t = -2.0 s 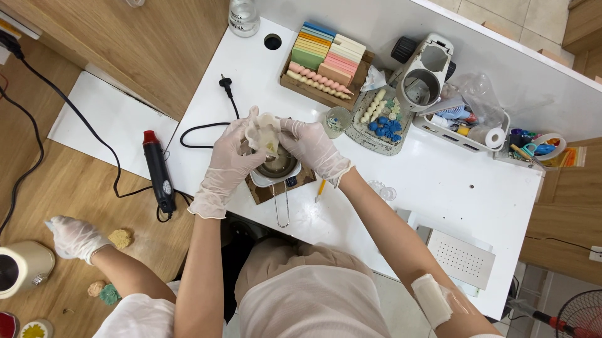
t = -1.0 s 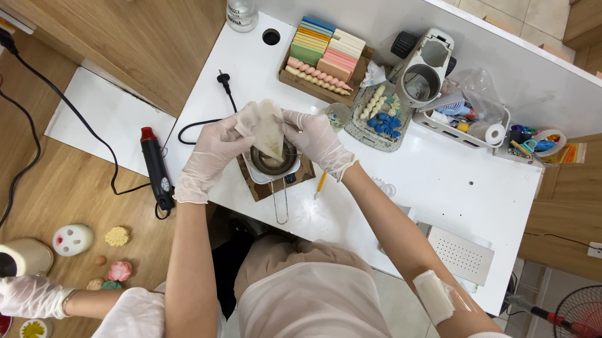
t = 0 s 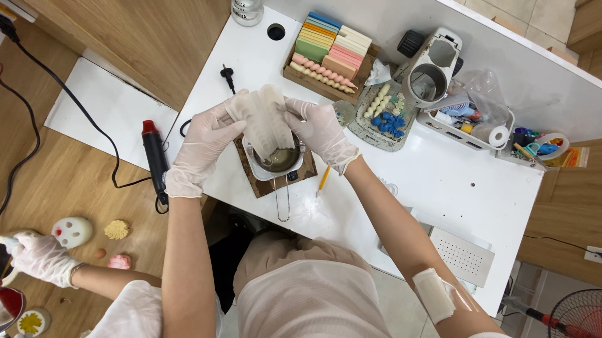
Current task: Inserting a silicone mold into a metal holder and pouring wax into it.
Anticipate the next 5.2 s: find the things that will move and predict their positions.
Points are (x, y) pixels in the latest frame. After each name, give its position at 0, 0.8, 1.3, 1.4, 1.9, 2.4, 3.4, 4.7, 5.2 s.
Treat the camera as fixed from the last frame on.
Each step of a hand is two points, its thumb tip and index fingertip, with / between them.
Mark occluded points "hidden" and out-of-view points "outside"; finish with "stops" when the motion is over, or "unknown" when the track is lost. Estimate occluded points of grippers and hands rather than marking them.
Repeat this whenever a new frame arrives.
translucent white silicone mold: (263, 122) (257, 125) (241, 124) (241, 123) (239, 135) (241, 137) (460, 256) (478, 272) (466, 265)
left hand: (246, 125)/(247, 95) (238, 124)/(241, 103) (218, 123)/(219, 108) (215, 127)/(216, 111) (207, 147)/(206, 131) (203, 147)/(209, 132) (389, 237)/(396, 217) (417, 268)/(410, 253) (404, 264)/(399, 248)
right hand: (286, 116)/(283, 100) (281, 117)/(277, 102) (296, 117)/(291, 98) (304, 118)/(300, 100) (338, 141)/(336, 128) (341, 177)/(328, 167) (526, 288)/(488, 258) (523, 275)/(487, 266) (529, 272)/(495, 264)

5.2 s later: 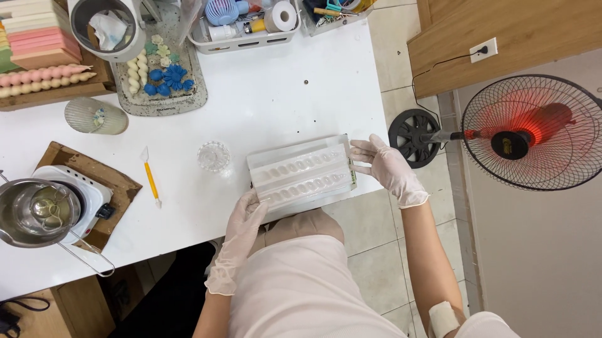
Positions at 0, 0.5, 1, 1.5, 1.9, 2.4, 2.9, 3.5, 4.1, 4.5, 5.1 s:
yellow-handled sculpting tool: (151, 179) (151, 179) (151, 179) (151, 179) (151, 179) (151, 179) (151, 179) (151, 179) (163, 179) (161, 213) (181, 225)
steel melting pot with wire handle: (36, 213) (36, 213) (36, 213) (36, 213) (36, 213) (36, 213) (25, 194) (0, 197) stops
small white hot plate: (71, 202) (71, 202) (71, 202) (71, 202) (71, 202) (73, 203) (55, 203) (53, 197) stops
stained brown square board: (83, 199) (83, 199) (83, 199) (83, 199) (83, 199) (79, 195) (62, 194) (56, 188) stops
left hand: (265, 205)/(261, 190) (243, 208)/(242, 195) (176, 245)/(190, 236) (141, 252)/(95, 253) (159, 214)/(99, 223) (154, 196)/(96, 219) (157, 182)/(108, 213) (194, 208)/(182, 207) (182, 190)/(173, 185) (181, 213)/(193, 193) (207, 228)/(201, 202)
right hand: (374, 135)/(353, 143) (364, 121)/(322, 129) (254, 118)/(209, 136) (222, 136)/(188, 150) (234, 133)/(202, 144) (244, 127)/(214, 136) (235, 130)/(207, 141) (242, 129)/(202, 144) (267, 128)/(209, 141) (276, 126)/(219, 134) (270, 127)/(217, 127)

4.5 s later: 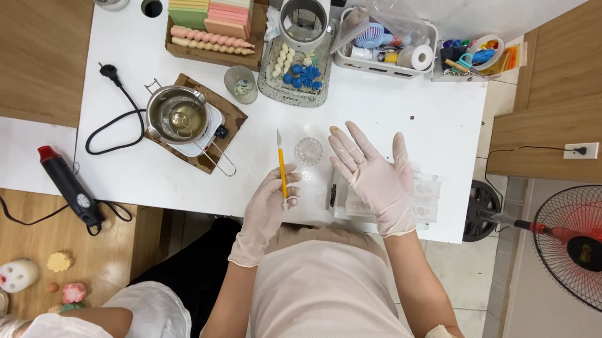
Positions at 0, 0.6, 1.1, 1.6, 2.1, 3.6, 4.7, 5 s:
yellow-handled sculpting tool: (282, 171) (317, 184) (319, 194) (310, 190) (309, 177) (224, 118) (196, 102) (194, 100)
left hand: (280, 180)/(292, 167) (309, 200)/(311, 175) (307, 217)/(314, 186) (298, 220)/(307, 186) (290, 209)/(302, 174) (230, 151)/(233, 123) (219, 147)/(216, 118) (217, 140)/(211, 111)
right hand: (401, 134)/(348, 124) (396, 133)/(348, 118) (393, 128)/(344, 112) (386, 129)/(336, 111) (374, 125)/(324, 111) (314, 76)/(274, 75) (288, 61)/(248, 65) (286, 63)/(248, 66)

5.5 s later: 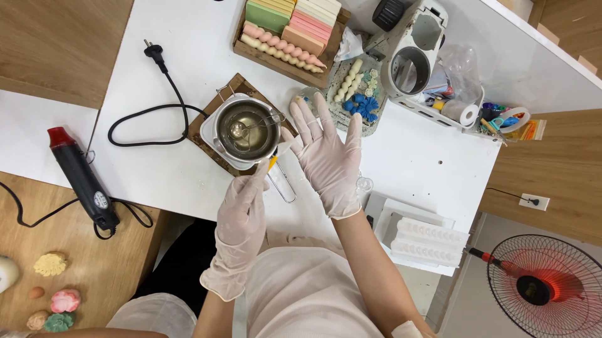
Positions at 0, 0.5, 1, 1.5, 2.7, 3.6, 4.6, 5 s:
yellow-handled sculpting tool: (272, 162) (278, 155) (268, 145) (291, 157) (296, 153) (293, 142) (265, 133) (297, 151)
left hand: (259, 189)/(265, 160) (267, 188)/(272, 155) (262, 175)/(264, 144) (276, 188)/(284, 162) (279, 184)/(289, 153) (280, 172)/(287, 140) (255, 159)/(260, 130) (280, 180)/(290, 148)
right hand: (360, 113)/(316, 93) (341, 154)/(329, 90) (368, 136)/(335, 94) (375, 120)/(321, 98) (389, 126)/(332, 96) (383, 129)/(329, 100) (371, 125)/(319, 104) (369, 125)/(318, 104)

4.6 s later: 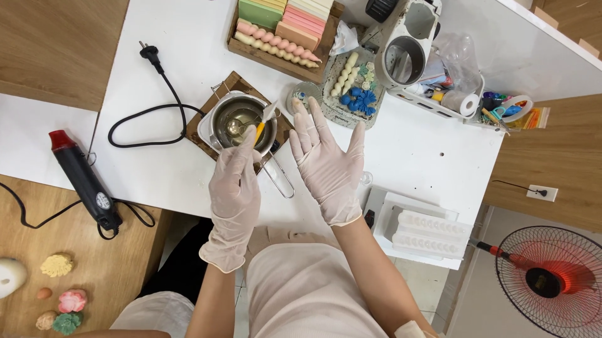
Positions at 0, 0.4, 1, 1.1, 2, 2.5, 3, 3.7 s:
yellow-handled sculpting tool: (259, 131) (291, 148) (296, 150) (295, 149) (278, 133) (287, 146) (297, 144) (259, 130)
left hand: (250, 158)/(253, 128) (276, 178)/(283, 146) (277, 179)/(287, 148) (279, 178)/(287, 149) (266, 163)/(273, 130) (267, 176)/(275, 143) (282, 177)/(291, 142) (252, 162)/(255, 129)
right hand: (366, 120)/(313, 100) (364, 119)/(312, 100) (371, 123)/(314, 99) (371, 125)/(313, 100) (353, 156)/(312, 111) (369, 126)/(303, 104) (363, 141)/(300, 108) (303, 178)/(279, 126)

